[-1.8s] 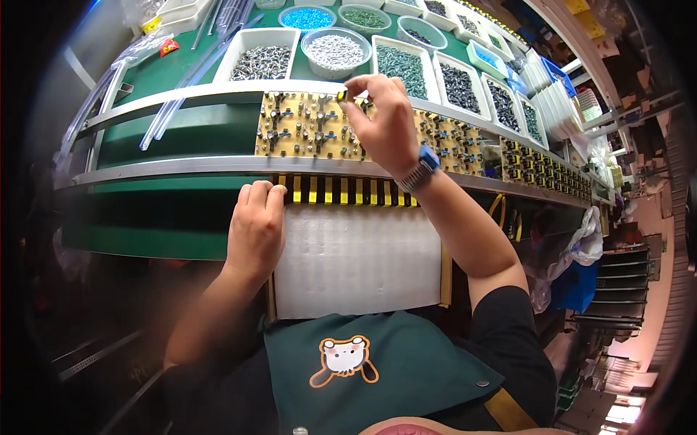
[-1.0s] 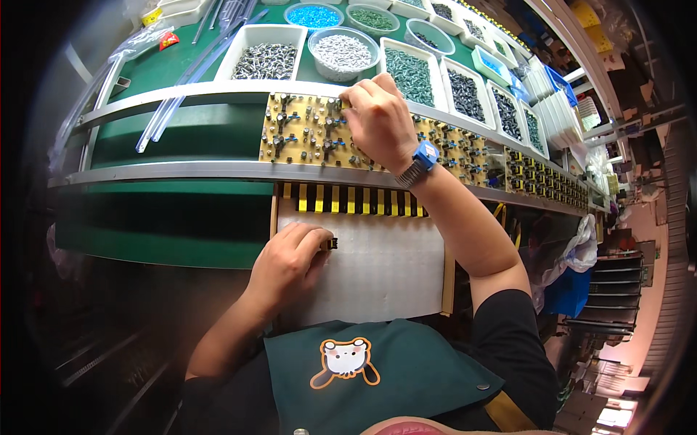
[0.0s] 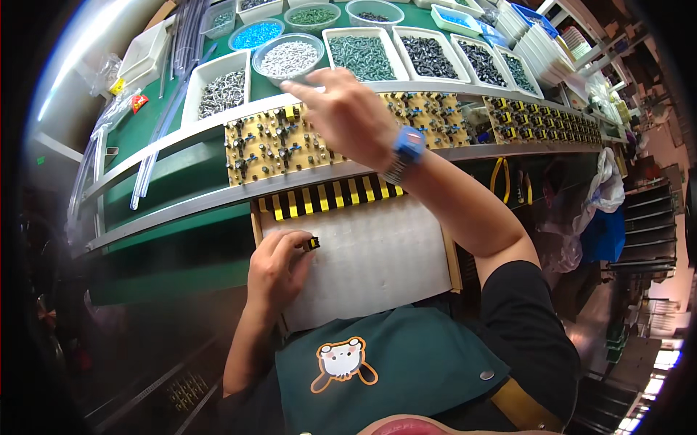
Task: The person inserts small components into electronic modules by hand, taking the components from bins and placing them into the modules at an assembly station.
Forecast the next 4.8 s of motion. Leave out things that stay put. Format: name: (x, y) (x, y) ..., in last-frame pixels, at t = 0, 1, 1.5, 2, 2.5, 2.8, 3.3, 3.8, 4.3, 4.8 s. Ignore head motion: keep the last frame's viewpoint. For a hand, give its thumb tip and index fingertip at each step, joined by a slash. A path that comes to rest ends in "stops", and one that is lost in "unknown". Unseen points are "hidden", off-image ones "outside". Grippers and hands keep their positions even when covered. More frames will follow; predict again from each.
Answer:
small yellow and black transformer: (313, 244) (247, 124) stops
small yellow and black transformer: hidden (407, 189) (332, 154) (295, 127) (293, 129) stops
small yellow and black transformer: (279, 214) (279, 214) (279, 214) (279, 214) (279, 216) (278, 218) (245, 152) (246, 143) stops
small yellow and black transformer: (400, 190) (400, 190) hidden hidden hidden hidden (397, 193) (398, 193) (302, 161) (296, 150)
left hand: (305, 255)/(308, 237) (238, 132)/(243, 117) (238, 130)/(242, 122) (261, 180)/(263, 170) (279, 228)/(280, 208) (278, 230)/(281, 215) (237, 164)/(236, 143) (242, 150)/(247, 143) (242, 146)/(243, 149) (280, 210)/(283, 203)
right hand: (310, 106)/(306, 99) (413, 202)/(408, 183) (343, 163)/(331, 147) (303, 131)/(295, 119) (298, 136)/(289, 130) (308, 130)/(300, 122) (403, 203)/(393, 191) (407, 205)/(399, 184) (316, 167)/(305, 155) (304, 154)/(293, 145)

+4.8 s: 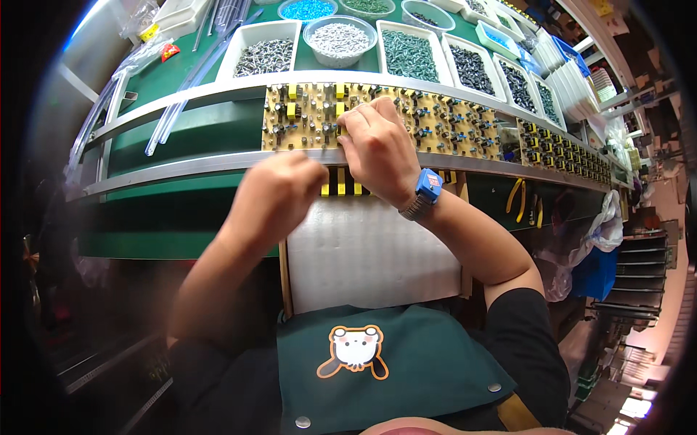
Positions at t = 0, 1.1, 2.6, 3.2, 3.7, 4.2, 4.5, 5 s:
small yellow and black transformer: (325, 189) (292, 128) (288, 133) stops
small yellow and black transformer: (418, 189) (418, 189) (437, 94) (424, 98) (422, 97) (429, 99) stops
small yellow and black transformer: (341, 188) (341, 188) (341, 188) (341, 188) (341, 188) (339, 189) (336, 193) (369, 109)
small yellow and black transformer: (404, 189) (404, 189) (404, 189) (404, 189) (404, 189) (402, 189) (401, 189) (428, 111)
left hand: (313, 186)/(317, 179) (281, 140)/(293, 120) (339, 214)/(349, 195) (365, 157)/(357, 116) (367, 132)/(348, 95) (331, 205)/(338, 186) (324, 207)/(338, 189) (357, 125)/(368, 102)
right hand: (348, 135)/(340, 123) (376, 309)/(362, 301) (440, 104)/(442, 90) (429, 103)/(424, 91) (427, 103)/(420, 90) (403, 201)/(397, 189) (404, 201)/(395, 189) (426, 121)/(425, 105)

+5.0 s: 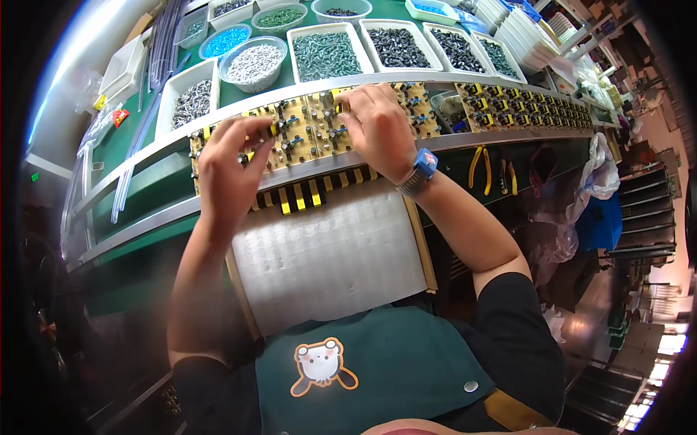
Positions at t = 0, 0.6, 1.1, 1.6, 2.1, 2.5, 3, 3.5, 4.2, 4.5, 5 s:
small yellow and black transformer: (272, 129) (287, 104) stops
small yellow and black transformer: (286, 208) (286, 208) (286, 208) (286, 208) (286, 208) (286, 208) (286, 208) (288, 207) (288, 125) (295, 127) (295, 126)
small yellow and black transformer: (317, 199) (317, 199) (317, 199) (317, 199) (317, 199) (317, 199) (317, 199) (316, 198) (316, 194) (317, 187) (349, 136)
left hand: (270, 147)/(271, 123) (286, 111)/(290, 98) (287, 107)/(290, 105) (288, 109)/(285, 112) (289, 107)/(288, 110) (288, 111)/(290, 111) (280, 183)/(279, 175) (288, 219)/(294, 203) (286, 134)/(291, 120) (289, 132)/(295, 124) (300, 127)/(304, 118)
right hand: (346, 119)/(339, 103) (348, 119)/(338, 107) (350, 117)/(342, 109) (352, 116)/(342, 110) (384, 112)/(360, 99) (382, 117)/(353, 96) (367, 160)/(347, 140) (323, 210)/(313, 198) (318, 205)/(312, 196) (329, 191)/(318, 177) (361, 142)/(350, 127)

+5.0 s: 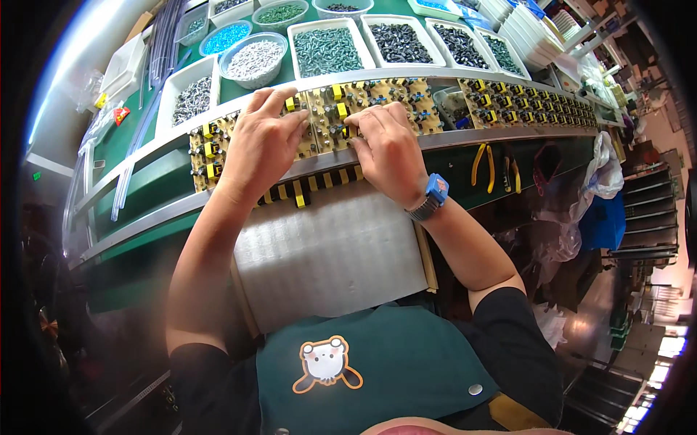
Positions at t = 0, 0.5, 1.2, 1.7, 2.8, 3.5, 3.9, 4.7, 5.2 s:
small yellow and black transformer: (301, 201) (301, 201) (304, 204) (299, 146) (303, 142) (304, 142) hidden hidden hidden
small yellow and black transformer: hidden hidden hidden (374, 169) (390, 166) (402, 117) (385, 78) (378, 85) (379, 84)
left hand: (299, 123)/(303, 114) (282, 137)/(286, 129) (298, 211)/(302, 197) (290, 162)/(292, 140) (288, 153)/(295, 140) (297, 147)/(300, 144) (296, 149)/(296, 150) stops
right hand: (361, 138)/(349, 123) (357, 131)/(345, 121) (358, 130)/(346, 121) (383, 149)/(372, 137) (394, 176)/(389, 157) (406, 129)/(402, 108) (391, 85)/(387, 72) (387, 88)/(379, 80) (387, 86)/(382, 78)

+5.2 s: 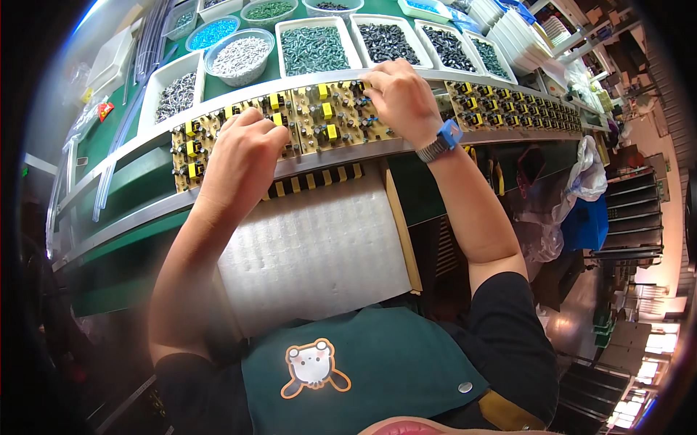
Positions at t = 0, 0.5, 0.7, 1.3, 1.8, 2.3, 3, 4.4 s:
small yellow and black transformer: (358, 171) (357, 172) (354, 172) (370, 173) (411, 80) (401, 83) (407, 85) (407, 85)
small yellow and black transformer: hidden hidden hidden (215, 204) (212, 216) (264, 239) (303, 156) (372, 106)
small yellow and black transformer: hidden hidden hidden (347, 174) (347, 174) (347, 174) (345, 174) (409, 103)
left hand: (279, 145)/(276, 151) (279, 150)/(279, 150) (273, 156)/(276, 149) (218, 231)/(209, 206) (206, 230)/(204, 211) (256, 252)/(259, 233) (292, 173)/(304, 144) (360, 111)/(369, 101)
right hand: (373, 87)/(368, 79) (365, 184)/(358, 170) (362, 182)/(354, 167) (370, 185)/(364, 168) (414, 91)/(411, 77) (407, 88)/(401, 77) (346, 186)/(341, 178) (409, 104)/(406, 93)

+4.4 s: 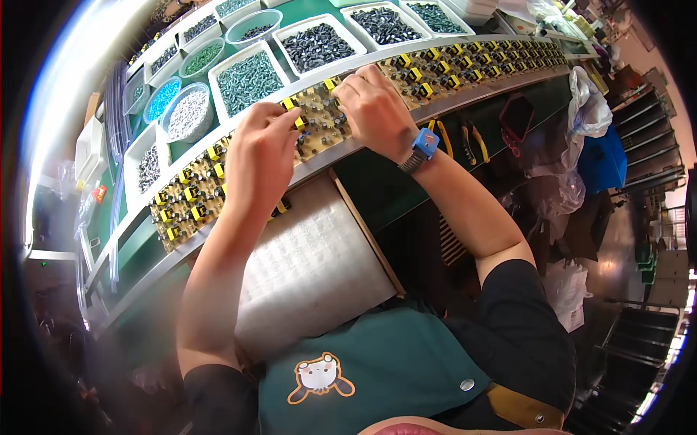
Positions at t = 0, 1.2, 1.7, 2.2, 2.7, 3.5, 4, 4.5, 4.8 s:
cardboard tray with white foam liner: (303, 263) (303, 263) (303, 263) (303, 263) (303, 263) (303, 263) (308, 263) (286, 265) (210, 310)
small yellow and black transformer: hidden (277, 207) (353, 115) stops
small yellow and black transformer: hidden (210, 252) (207, 254) (278, 183) (316, 140) (310, 141) stops
left hand: (290, 131)/(294, 119) (220, 268)/(207, 248) (210, 271)/(205, 251) (272, 201)/(274, 177) (305, 149)/(309, 136) (282, 198)/(286, 166) (240, 341)/(230, 322) (246, 357)/(234, 340) (185, 376)/(182, 369)
right hand: (346, 101)/(337, 92) (297, 207)/(280, 199) (372, 118)/(358, 106) (365, 119)/(350, 110) (357, 117)/(347, 112) (387, 114)/(359, 102) (389, 151)/(377, 142) (332, 222)/(347, 227) (228, 295)/(239, 298)

